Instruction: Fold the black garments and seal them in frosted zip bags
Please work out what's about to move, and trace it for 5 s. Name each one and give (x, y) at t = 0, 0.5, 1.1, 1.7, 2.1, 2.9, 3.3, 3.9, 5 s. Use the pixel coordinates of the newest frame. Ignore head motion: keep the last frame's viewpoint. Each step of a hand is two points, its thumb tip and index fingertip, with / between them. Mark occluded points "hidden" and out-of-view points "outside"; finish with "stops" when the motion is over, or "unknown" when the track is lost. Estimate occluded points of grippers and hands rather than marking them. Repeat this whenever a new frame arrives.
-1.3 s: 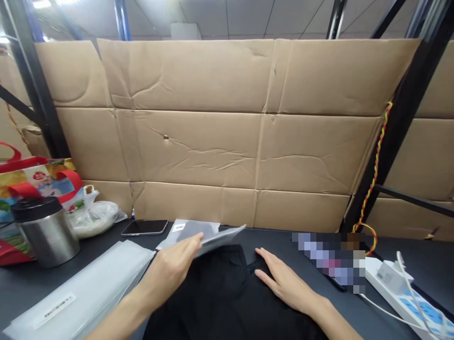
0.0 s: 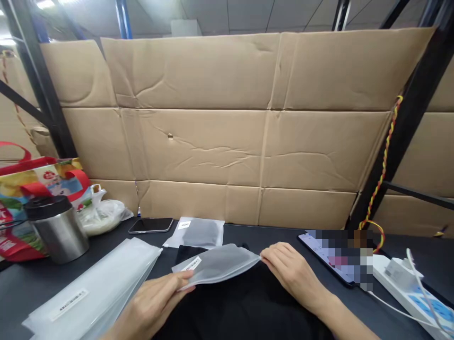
black garment: hidden (224, 276) (216, 298) (231, 309) (228, 308) (249, 283) (221, 279) (226, 279) (231, 307)
frosted zip bag: (219, 263) (215, 268) (217, 262) (156, 272) (93, 282) stops
left hand: (187, 290)/(190, 286) (195, 296)/(203, 267) (188, 288)/(214, 261) unknown
right hand: (265, 262)/(258, 259) (243, 275)/(234, 273) (234, 303)/(225, 296) (242, 322)/(238, 332) (235, 339)/(224, 315) (270, 263)/(268, 244) (266, 273)/(262, 268) (285, 255)/(283, 250) (285, 279)/(284, 276)

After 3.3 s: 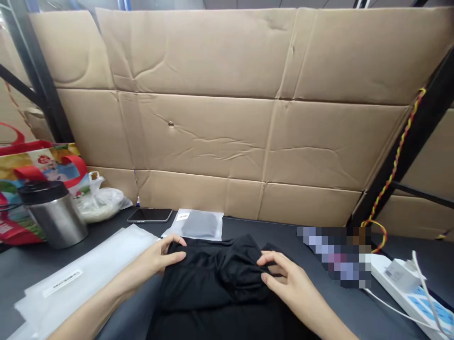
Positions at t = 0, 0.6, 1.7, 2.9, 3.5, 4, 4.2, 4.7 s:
black garment: (220, 276) (226, 275) (230, 304) (220, 281) (215, 287) stops
frosted zip bag: (196, 224) (196, 224) (196, 224) (196, 224) (197, 222) (209, 206) (219, 240) (221, 247)
left hand: (189, 250)/(186, 248) (180, 258)/(185, 252) (151, 308)/(168, 280) (189, 266)/(199, 246) (172, 242)/(189, 229) (191, 207)/(193, 210) (203, 247)/(207, 254) (197, 273)/(207, 276)
right hand: (265, 268)/(261, 262) (286, 251)/(283, 245) (284, 275)/(283, 272) (247, 276)/(240, 252) (218, 232)/(220, 231) (234, 292)/(230, 260) (243, 260)/(242, 241) (214, 274)/(207, 276)

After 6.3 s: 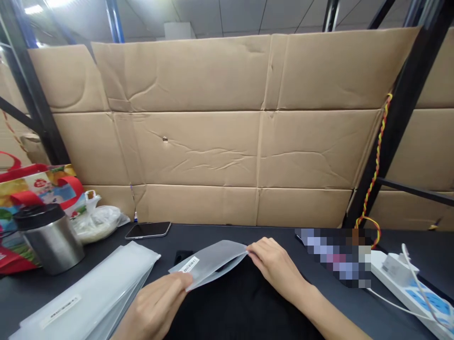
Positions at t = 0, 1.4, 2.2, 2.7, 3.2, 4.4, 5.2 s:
black garment: hidden (223, 281) (235, 288) (226, 304) (229, 301) (222, 283) (233, 281)
frosted zip bag: (213, 262) (227, 263) (231, 250) hidden hidden (94, 290) (94, 290)
left hand: (183, 290)/(193, 290) (201, 274)/(218, 256) (197, 254)/(214, 241) unknown
right hand: (253, 252)/(248, 256) (245, 277)/(229, 278) (258, 290)/(233, 272) (236, 319)/(223, 296) (226, 334)/(221, 302) (265, 266)/(266, 250) (299, 248)/(300, 254)

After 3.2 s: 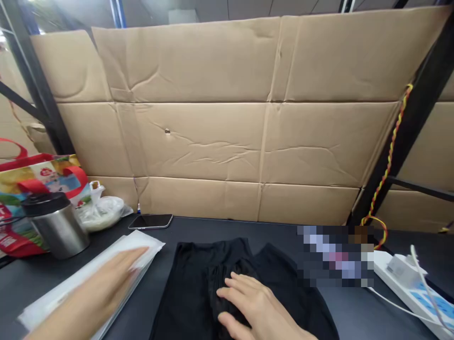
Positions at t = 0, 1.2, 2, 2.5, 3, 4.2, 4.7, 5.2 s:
black garment: (227, 293) (221, 275) (232, 274) (227, 269) (232, 299) (230, 284) (229, 281) (232, 277)
frosted zip bag: hidden (95, 276) (95, 276) (95, 276) (95, 276) (95, 276) (100, 265) (137, 243)
right hand: (223, 324)/(219, 293) (265, 260)/(266, 245) (300, 245)/(301, 251) (302, 268)/(302, 269) (283, 264)/(280, 266) (272, 252)/(264, 242) (275, 257)/(272, 248) (276, 250)/(278, 255)

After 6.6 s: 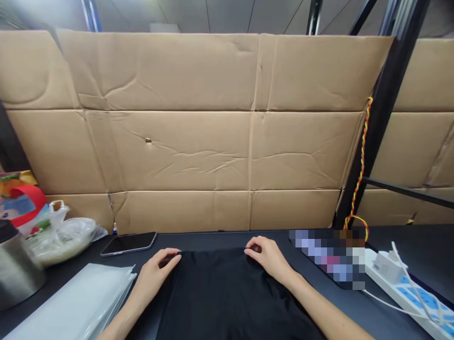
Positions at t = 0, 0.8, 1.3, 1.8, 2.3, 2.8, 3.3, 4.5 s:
black garment: (220, 295) (237, 298) (234, 308) (236, 283) (254, 285) (239, 271) (225, 289) (216, 279)
left hand: (179, 255)/(180, 254) (165, 292)/(177, 281) unknown
right hand: (246, 249)/(247, 251) (288, 278)/(290, 280) outside (294, 251)/(294, 260) (317, 307)/(300, 273) (297, 265)/(279, 261) (256, 309)/(241, 284) (242, 255)/(238, 244)

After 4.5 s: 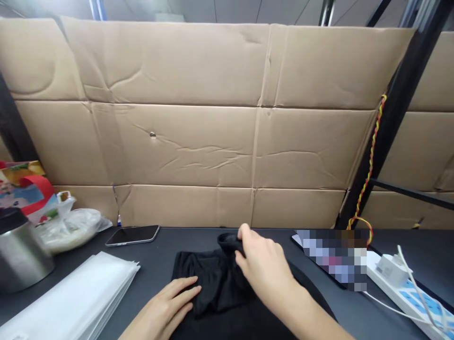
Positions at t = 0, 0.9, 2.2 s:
black garment: (216, 274) (207, 287) (213, 281)
left hand: (190, 302)/(204, 289) (194, 281)/(198, 290) unknown
right hand: (243, 252)/(239, 241) (211, 325)/(212, 272) (212, 308)/(200, 270)

